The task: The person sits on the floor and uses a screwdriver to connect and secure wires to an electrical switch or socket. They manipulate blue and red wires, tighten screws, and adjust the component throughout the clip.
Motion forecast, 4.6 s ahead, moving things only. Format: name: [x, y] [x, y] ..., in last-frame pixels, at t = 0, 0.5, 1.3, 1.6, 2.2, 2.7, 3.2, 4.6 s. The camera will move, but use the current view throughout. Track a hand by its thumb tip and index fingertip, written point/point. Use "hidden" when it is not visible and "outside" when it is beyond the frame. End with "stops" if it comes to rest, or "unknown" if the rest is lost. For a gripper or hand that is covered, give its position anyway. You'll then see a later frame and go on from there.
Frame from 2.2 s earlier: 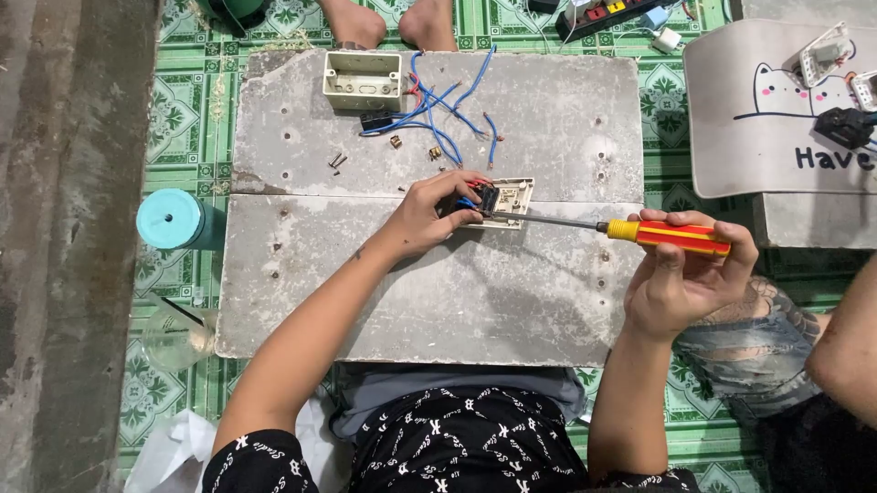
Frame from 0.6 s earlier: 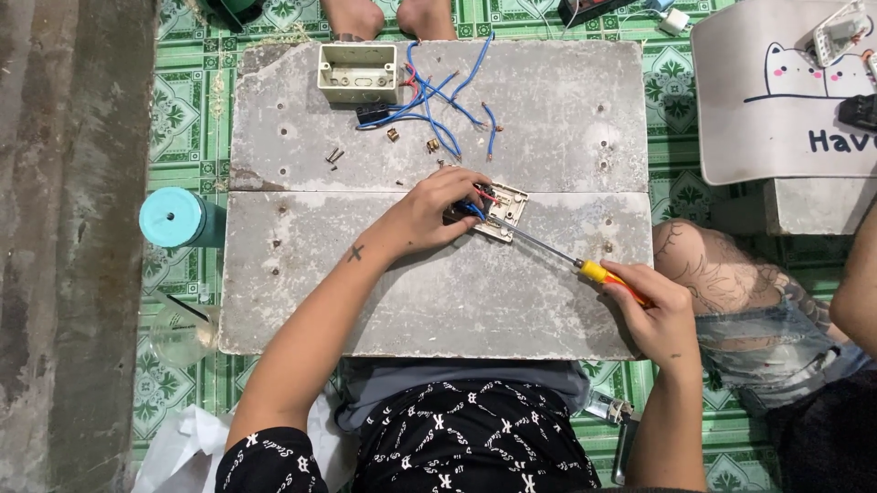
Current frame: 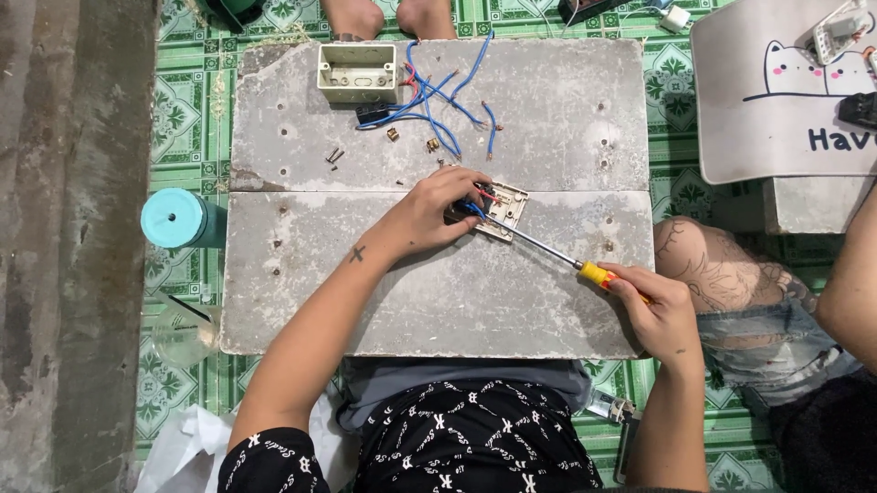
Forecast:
right hand: [612, 279]/[598, 268] [613, 280]/[599, 269] [609, 280]/[597, 268] [597, 288]/[594, 268] [598, 285]/[598, 276] [587, 292]/[595, 281] stops

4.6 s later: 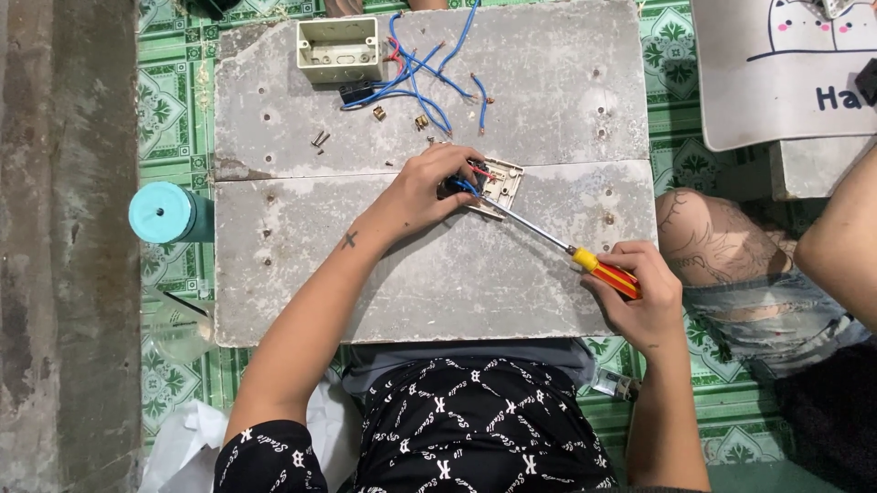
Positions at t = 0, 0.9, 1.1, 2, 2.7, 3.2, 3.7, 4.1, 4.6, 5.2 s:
right hand: [587, 273]/[601, 258] [592, 271]/[602, 256] [588, 271]/[601, 255] [588, 270]/[601, 256] [593, 265]/[597, 254] [603, 260]/[599, 252] [583, 272]/[595, 252] [572, 275]/[587, 247] [576, 272]/[590, 257] [585, 268]/[585, 259]

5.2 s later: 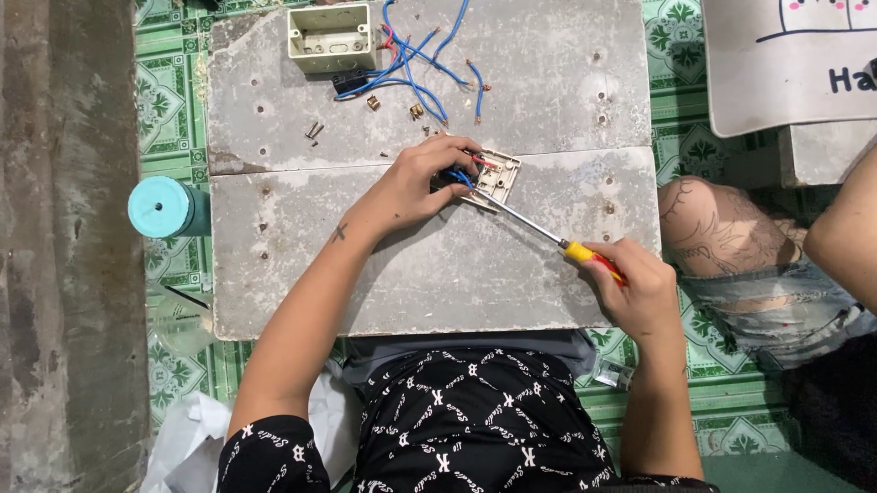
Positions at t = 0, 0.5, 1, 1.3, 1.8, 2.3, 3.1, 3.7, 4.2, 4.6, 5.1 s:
right hand: [584, 259]/[584, 250] [578, 263]/[590, 246] [582, 259]/[585, 244] [571, 264]/[599, 254] [579, 262]/[599, 258] [576, 260]/[601, 250] [567, 267]/[585, 239] [575, 262]/[598, 250] [580, 263]/[594, 251] [565, 263]/[582, 240] [569, 263]/[580, 246]

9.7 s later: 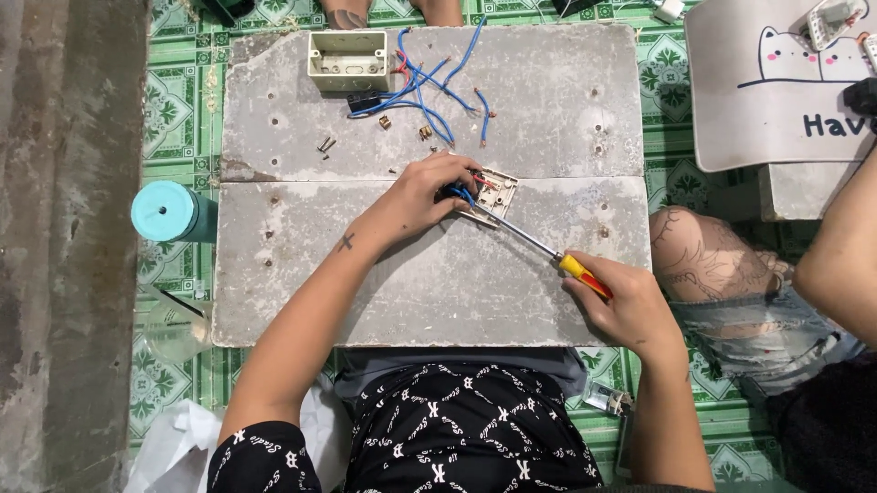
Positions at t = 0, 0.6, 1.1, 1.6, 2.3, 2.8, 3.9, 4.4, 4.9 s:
red and yellow screwdriver: [552, 253] [555, 251] [555, 250] [555, 252] [555, 243] [585, 210] [558, 191] [568, 176] [568, 176]
left hand: [472, 208]/[471, 193] [471, 209]/[471, 193] [471, 208]/[473, 194] [471, 209]/[472, 193] [467, 195]/[471, 189] [476, 227]/[472, 184] [470, 214]/[473, 169] [474, 213]/[476, 162] [467, 217]/[474, 175]
right hand: [572, 283]/[565, 257] [575, 275]/[568, 255] [575, 275]/[570, 251] [576, 279]/[569, 255] [572, 273]/[571, 247] [596, 247]/[602, 215] [554, 225]/[549, 194] [486, 185]/[479, 161] [483, 192]/[476, 177]

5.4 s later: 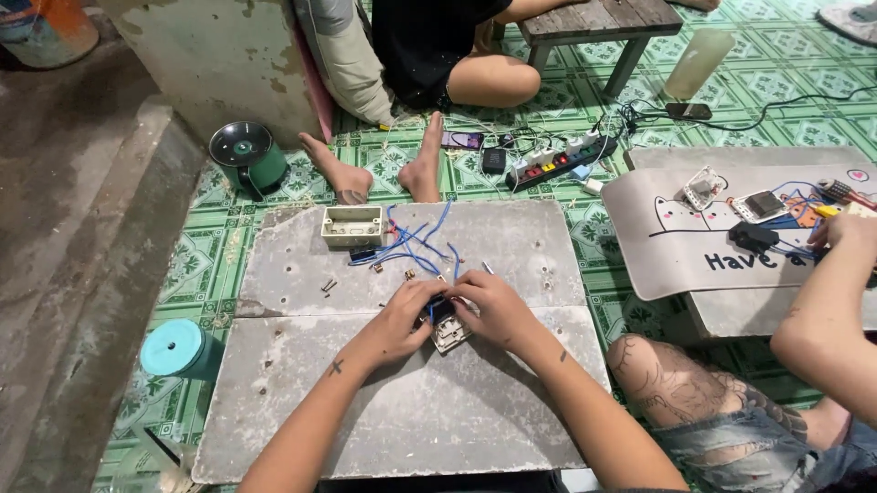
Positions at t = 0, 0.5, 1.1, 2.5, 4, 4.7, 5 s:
white switch plate with black module and wires: [444, 320] [442, 317] [438, 317] [432, 294] stops
left hand: [427, 322]/[450, 287] [435, 315]/[446, 283] [429, 314]/[450, 275] [435, 296]/[435, 300] stops

